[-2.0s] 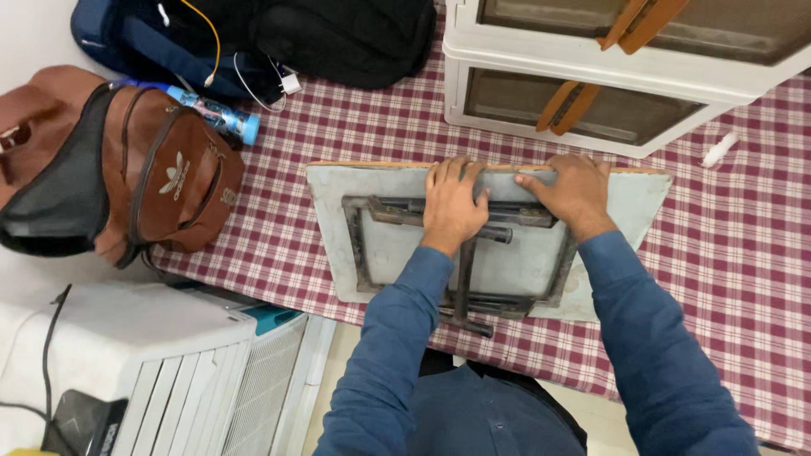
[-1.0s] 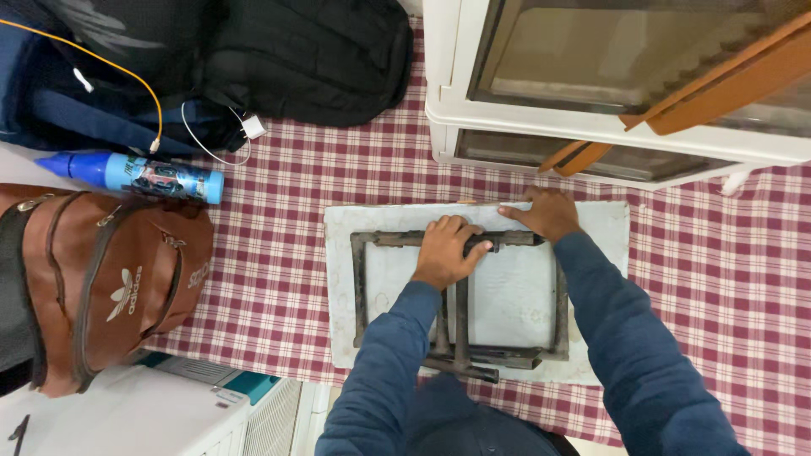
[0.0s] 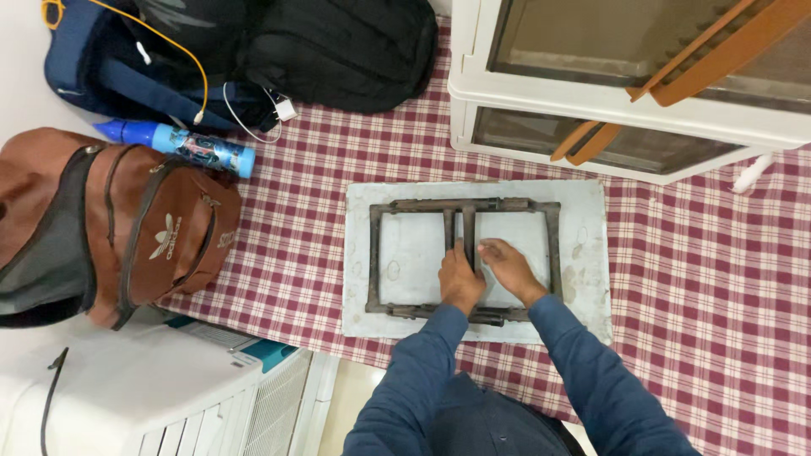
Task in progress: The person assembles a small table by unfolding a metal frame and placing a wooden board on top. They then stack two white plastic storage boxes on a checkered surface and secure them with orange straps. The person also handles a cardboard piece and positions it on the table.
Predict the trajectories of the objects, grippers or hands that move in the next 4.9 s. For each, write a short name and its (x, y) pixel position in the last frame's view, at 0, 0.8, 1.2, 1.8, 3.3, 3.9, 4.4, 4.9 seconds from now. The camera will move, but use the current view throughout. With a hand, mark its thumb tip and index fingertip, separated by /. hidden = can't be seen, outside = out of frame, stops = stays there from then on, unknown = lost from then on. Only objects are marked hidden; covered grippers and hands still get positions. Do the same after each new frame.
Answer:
wooden folding table with metal legs: (475, 261) (473, 264) (473, 264) (480, 268) (475, 266) (470, 272) (458, 277) (444, 271)
left hand: (478, 271)/(459, 238) (477, 284)/(468, 279) (476, 281)/(462, 284) (460, 277)/(451, 283) (405, 280)/(403, 284) (377, 279)/(381, 268) (377, 296)/(377, 279) (368, 293)/(370, 277)
right hand: (482, 248)/(484, 242) (495, 280)/(492, 287) (490, 285)/(497, 300) (495, 284)/(502, 295) (451, 285)/(466, 258) (390, 271)/(388, 259) (334, 333)/(326, 332) (321, 332)/(320, 335)

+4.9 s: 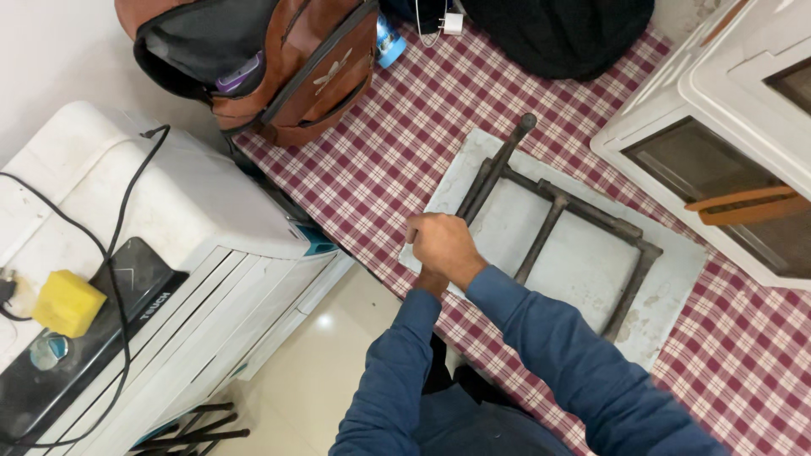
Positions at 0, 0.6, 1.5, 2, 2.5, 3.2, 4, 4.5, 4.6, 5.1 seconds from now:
wooden folding table with metal legs: (553, 250) (554, 249) (554, 267) (550, 263) (560, 270) (564, 281) (582, 269) (598, 281) (597, 283) (584, 289)
left hand: (452, 232)/(458, 220) (429, 224)/(440, 210) (471, 267)/(473, 260) (484, 270)/(484, 266) (485, 276)/(484, 266) (529, 294)/(528, 287) (528, 290)/(524, 288) (558, 302)/(566, 292) (554, 307)/(570, 298) (569, 342)/(564, 318)
right hand: (418, 238)/(413, 240) (392, 222)/(393, 227) (491, 243)/(495, 235) (487, 282)/(487, 274) (498, 292)/(502, 293) (506, 307)/(509, 305) (568, 324)/(575, 337) (575, 323)/(581, 338) (572, 325)/(578, 337) (562, 327)/(570, 337)

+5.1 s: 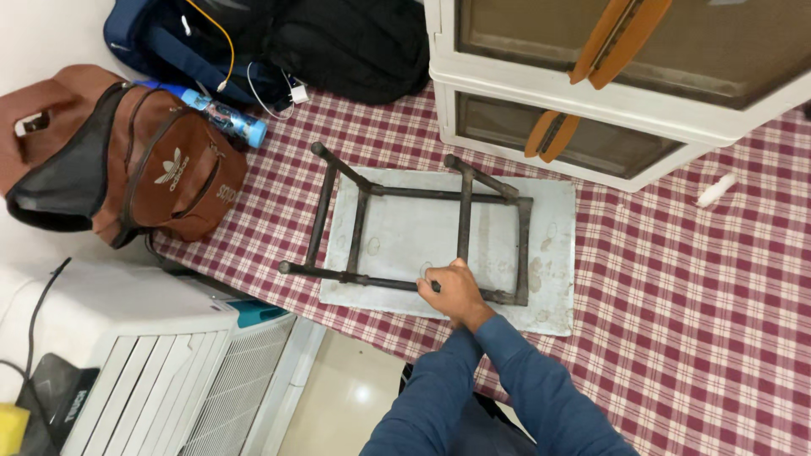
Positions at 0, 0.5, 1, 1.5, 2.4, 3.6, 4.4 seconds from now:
wooden folding table with metal legs: (450, 248) (453, 251) (454, 250) (453, 251) (461, 234) (468, 220) (480, 225)
left hand: (476, 300)/(465, 281) (479, 306)/(468, 281) (484, 333)/(465, 284) (505, 251)/(498, 231) (541, 233)/(562, 213) (596, 239)/(609, 217) (613, 242)/(635, 221)
right hand: (419, 284)/(432, 290) (425, 289)/(438, 296) (499, 289)/(510, 303) (510, 275)/(510, 257) (528, 268)/(537, 254) (601, 272)/(594, 250) (620, 281)/(609, 264)

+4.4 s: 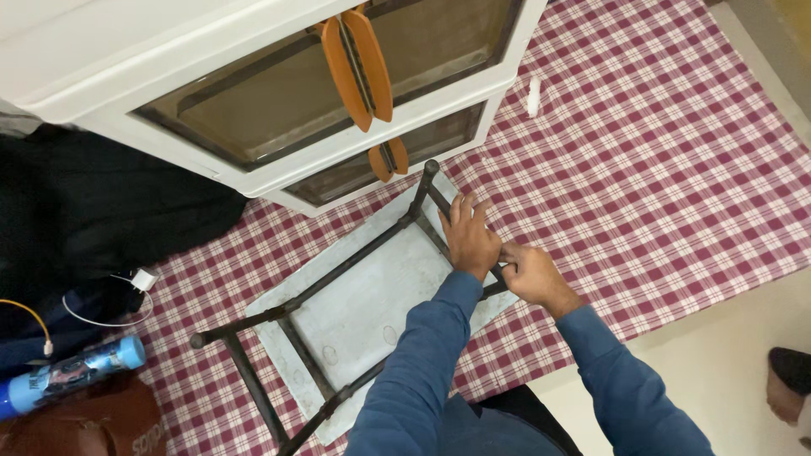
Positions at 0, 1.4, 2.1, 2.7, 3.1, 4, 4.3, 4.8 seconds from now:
wooden folding table with metal legs: (378, 298) (385, 305) (370, 358) (365, 319) (368, 312) (384, 365) (412, 412) outside
left hand: (486, 232)/(489, 204) (486, 233)/(487, 217) (420, 335)/(406, 315) (386, 373)/(380, 358) (387, 369)/(377, 357) (404, 411)/(396, 400) (420, 454)/(412, 442) outside
right hand: (513, 265)/(496, 254) (510, 265)/(494, 252) (475, 298)/(455, 288) (416, 356)/(405, 342) (412, 353)/(408, 343) (432, 403)/(429, 389) (454, 455)/(452, 436) outside

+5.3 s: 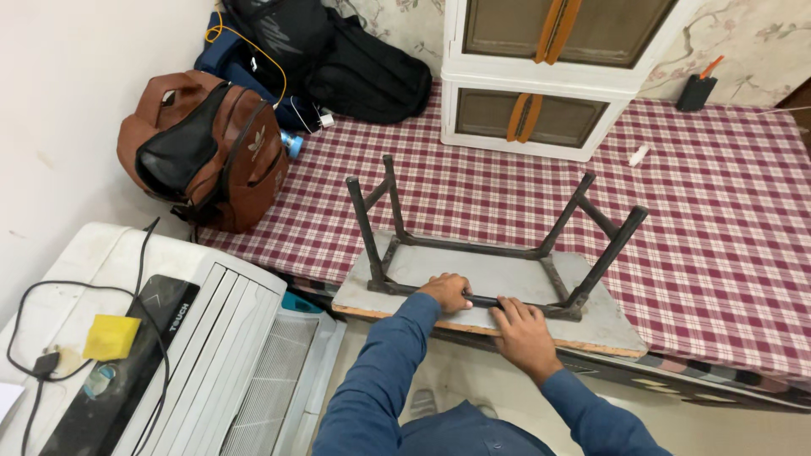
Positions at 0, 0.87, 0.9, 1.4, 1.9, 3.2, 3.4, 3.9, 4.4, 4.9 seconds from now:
wooden folding table with metal legs: (484, 286) (492, 252) (493, 253) (501, 244) (502, 250) (503, 207) (508, 191) (512, 158) (505, 155) (501, 140)
left hand: (471, 306)/(469, 293) (477, 268)/(475, 254) (476, 266)/(475, 253) (485, 238)/(480, 226) (494, 214)/(484, 197) (494, 157)/(491, 131) (493, 146)/(486, 117) (486, 138)/(476, 111) (483, 139)/(473, 115) (483, 145)/(474, 125)
right hand: (497, 332)/(494, 306) (499, 265)/(514, 260) (499, 265)/(515, 260) (499, 244)/(526, 236) (500, 214)/(528, 202) (511, 152)/(511, 131) (511, 129)/(513, 109) (500, 104)/(513, 76) (495, 109)/(510, 84) (497, 137)/(510, 118)

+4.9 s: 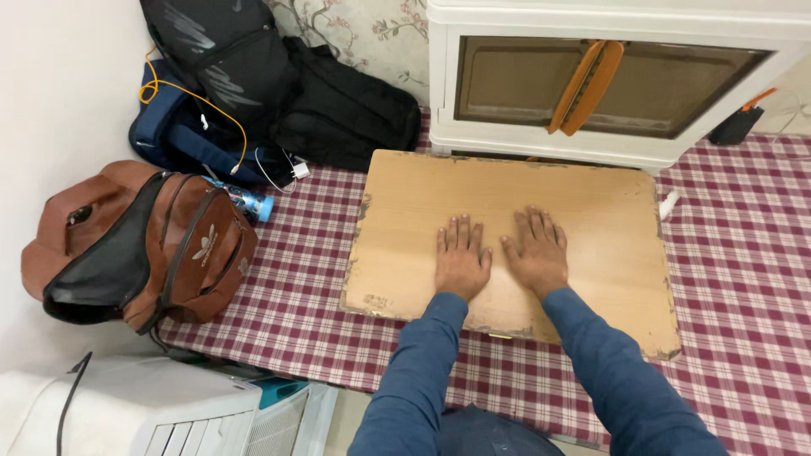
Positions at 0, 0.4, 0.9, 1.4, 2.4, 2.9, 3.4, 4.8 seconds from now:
wooden folding table with metal legs: (511, 246) (503, 245) (496, 244) (531, 263) (735, 343) outside outside outside
left hand: (488, 253)/(477, 224) (492, 256)/(483, 228) (521, 310)/(520, 269) (522, 339)/(553, 302) (681, 412)/(726, 375) outside outside outside/(764, 425)
right hand: (505, 243)/(521, 214) (511, 259)/(527, 232) (516, 337)/(525, 285) (582, 337)/(560, 301) (753, 411)/(736, 373) outside outside outside

